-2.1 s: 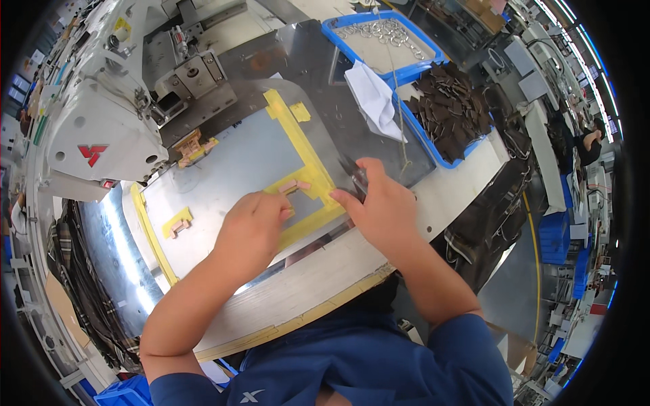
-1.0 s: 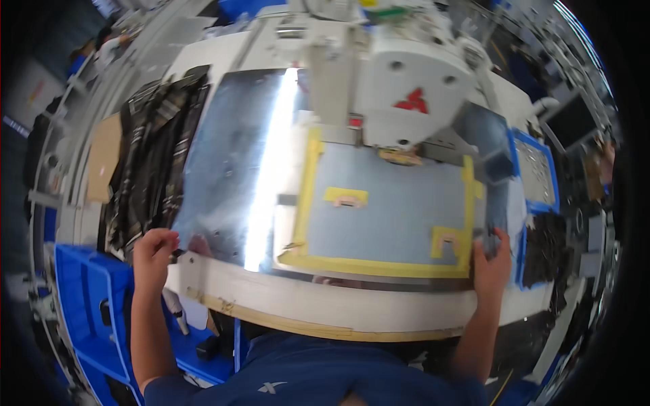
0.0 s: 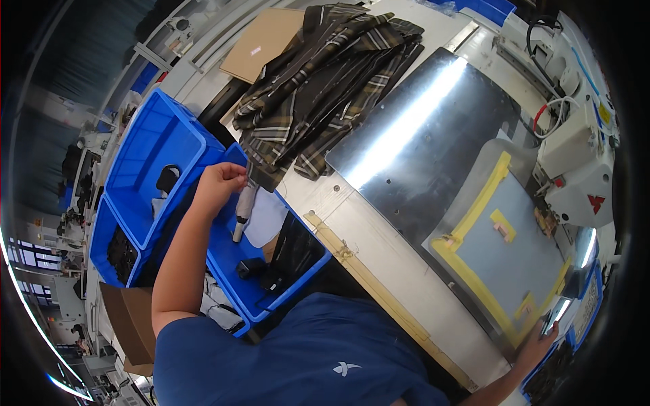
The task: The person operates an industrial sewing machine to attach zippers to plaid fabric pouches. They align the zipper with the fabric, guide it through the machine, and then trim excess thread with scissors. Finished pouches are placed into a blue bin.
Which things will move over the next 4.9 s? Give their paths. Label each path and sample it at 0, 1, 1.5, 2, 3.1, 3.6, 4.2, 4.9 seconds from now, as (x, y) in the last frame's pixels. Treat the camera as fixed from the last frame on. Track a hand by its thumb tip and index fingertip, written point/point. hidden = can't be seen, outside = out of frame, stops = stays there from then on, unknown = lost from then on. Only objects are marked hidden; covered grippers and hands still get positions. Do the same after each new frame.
dark metal thread snips: (549, 322) (549, 323) (548, 326) (552, 328) (542, 312) (542, 306) (557, 321) (557, 321)
plaid fabric pouch panel with zipper: hidden hidden hidden hidden hidden (302, 75) (399, 141) (504, 288)
left hand: (243, 177)/(246, 173) (311, 198)/(311, 180) (315, 205)/(315, 187) (322, 206)/(325, 187) (291, 238)/(295, 233) (282, 79)/(271, 74) (398, 129)/(394, 128) (526, 273)/(534, 258)
right hand: (544, 323)/(556, 321) (544, 323)/(555, 319) (544, 324)/(555, 321) (549, 324)/(559, 323) (540, 306)/(548, 303) (539, 301)/(547, 297) (512, 292)/(511, 280) (516, 297)/(523, 270)

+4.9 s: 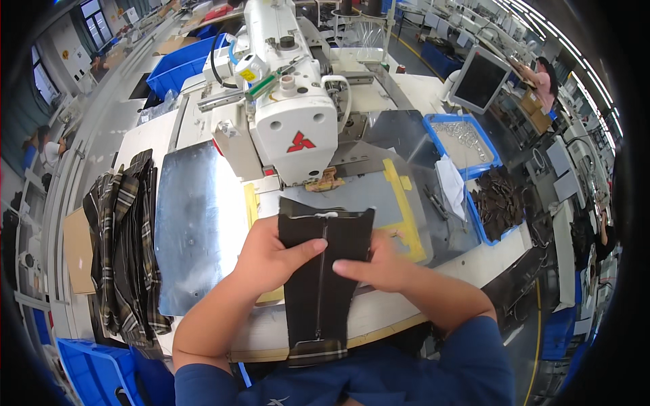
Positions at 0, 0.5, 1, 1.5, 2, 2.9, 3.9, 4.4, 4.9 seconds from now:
plaid fabric pouch panel with zipper: (321, 274) (333, 257) (345, 256) (336, 272) (340, 262) (332, 264) (322, 279) (324, 275) (326, 268)
left hand: (322, 248)/(322, 227) (339, 264)/(341, 242) (339, 286)/(350, 269) (324, 292)/(332, 273) (323, 295)/(340, 291) (320, 296)/(330, 301) (323, 307)/(332, 315) (327, 302)/(333, 310) (324, 294)/(325, 295)
right hand: (337, 267)/(325, 244) (361, 247)/(342, 202) (357, 259)/(342, 232) (349, 274)/(325, 240) (344, 272)/(331, 234) (332, 270)/(322, 234) (353, 282)/(354, 273) (357, 286)/(352, 283) (354, 280)/(351, 271)

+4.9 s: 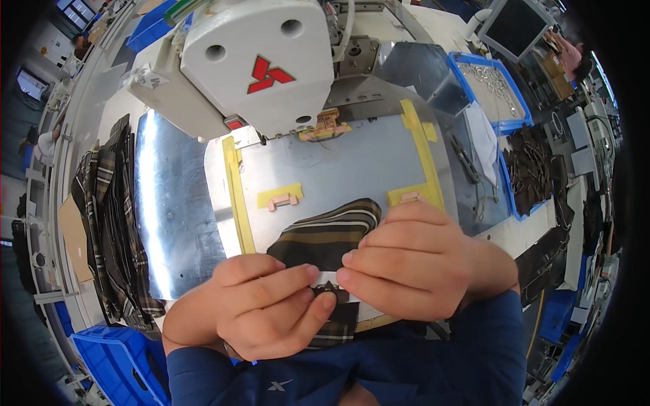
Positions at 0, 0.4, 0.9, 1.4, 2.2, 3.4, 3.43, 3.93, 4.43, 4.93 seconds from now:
plaid fabric pouch panel with zipper: (323, 264) (323, 271) (327, 280) (319, 253) (333, 264) (349, 230) (349, 230) (350, 235) stops
left hand: (320, 296)/(319, 303) (293, 314)/(294, 301) (300, 290)/(319, 294) (313, 295)/(320, 294) (328, 291)/(336, 283) (348, 225)/(332, 161) (348, 225)/(332, 162) (346, 223)/(331, 162) (344, 231)/(330, 168) (345, 231)/(331, 170)
right hand: (362, 283)/(357, 273) (366, 287)/(358, 289) (358, 294)/(359, 293) (364, 295)/(358, 299) (360, 289)/(358, 279) (350, 166)/(354, 144) (348, 178)/(349, 152) (343, 194)/(340, 158) (343, 200)/(339, 162) (344, 200)/(340, 162)

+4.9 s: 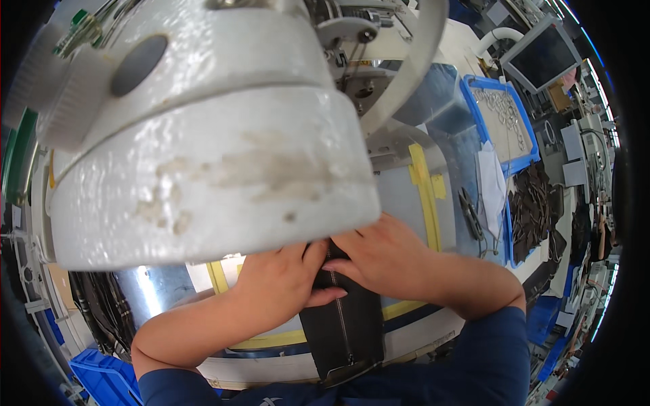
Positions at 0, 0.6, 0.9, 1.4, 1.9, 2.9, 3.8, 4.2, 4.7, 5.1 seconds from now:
plaid fabric pouch panel with zipper: (341, 308) (341, 306) (344, 311) (334, 293) (340, 299) (341, 306) (340, 300) (343, 300) (338, 299) (322, 302)
left hand: (334, 295)/(320, 231) (332, 291)/(318, 229) (324, 285)/(315, 219) (320, 280)/(313, 216) (330, 280)/(318, 216) (340, 292)/(341, 256) (332, 286)/(317, 227) (324, 289)/(314, 226) (320, 289)/(311, 223) (312, 285)/(290, 219)
right hand: (334, 270)/(330, 225) (330, 264)/(327, 223) (359, 274)/(369, 234) (464, 216)/(470, 208) (499, 194)/(506, 198) (342, 232)/(336, 221) (337, 234)/(328, 217) (345, 241)/(339, 228) (338, 232)/(332, 218) (323, 229)/(313, 216)

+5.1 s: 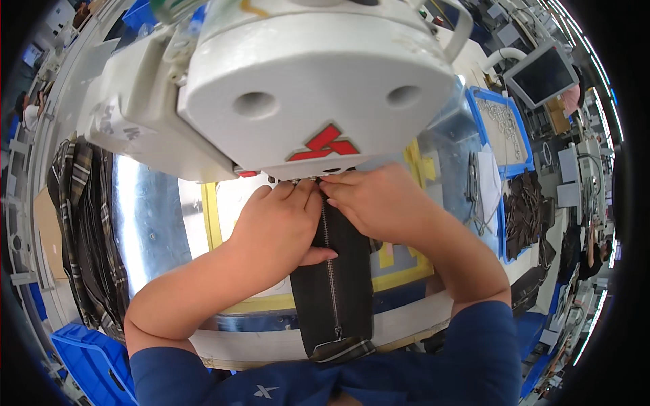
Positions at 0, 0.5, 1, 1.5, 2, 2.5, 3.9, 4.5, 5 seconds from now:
plaid fabric pouch panel with zipper: (333, 274) (324, 277) (326, 275) (328, 281) (346, 266) (346, 267) (352, 275) stops
small silver metal ring: hidden hidden hidden hidden hidden (469, 100) (335, 191) (346, 190) hidden
left hand: (323, 257)/(310, 190) (321, 253)/(303, 202) (325, 256)/(307, 195) (320, 257)/(310, 192) (329, 242)/(326, 195) (333, 248)/(334, 216) (338, 252)/(336, 201) (339, 252)/(340, 197) (340, 252)/(340, 195)
right hand: (340, 202)/(331, 190) (336, 204)/(324, 187) (339, 206)/(325, 187) (334, 209)/(324, 191) (447, 111)/(445, 106) (469, 107)/(470, 106) (356, 197)/(347, 189) (352, 178)/(351, 172) (359, 203)/(350, 183)

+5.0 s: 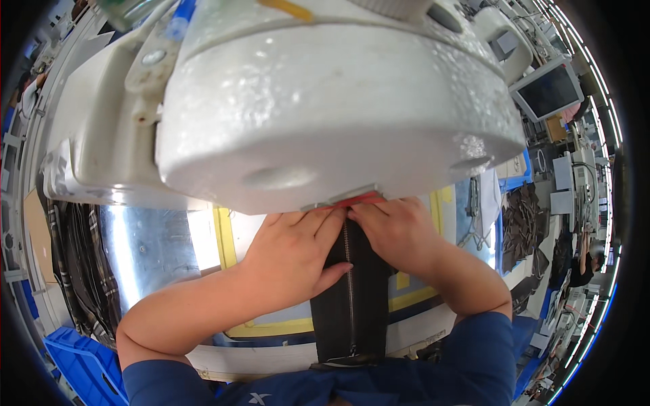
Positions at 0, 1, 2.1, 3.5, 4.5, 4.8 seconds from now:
plaid fabric pouch panel with zipper: (350, 288) (328, 293) (326, 295) (329, 306) (327, 300) (326, 300)
left hand: (338, 268)/(341, 211) (330, 258)/(313, 205) (329, 258)/(313, 210) (335, 287)/(308, 198) stops
right hand: (360, 219)/(351, 198) (337, 208)/(332, 194) (332, 223)/(327, 200) (321, 251)/(327, 194) (318, 253)/(328, 198) (318, 253)/(328, 199)

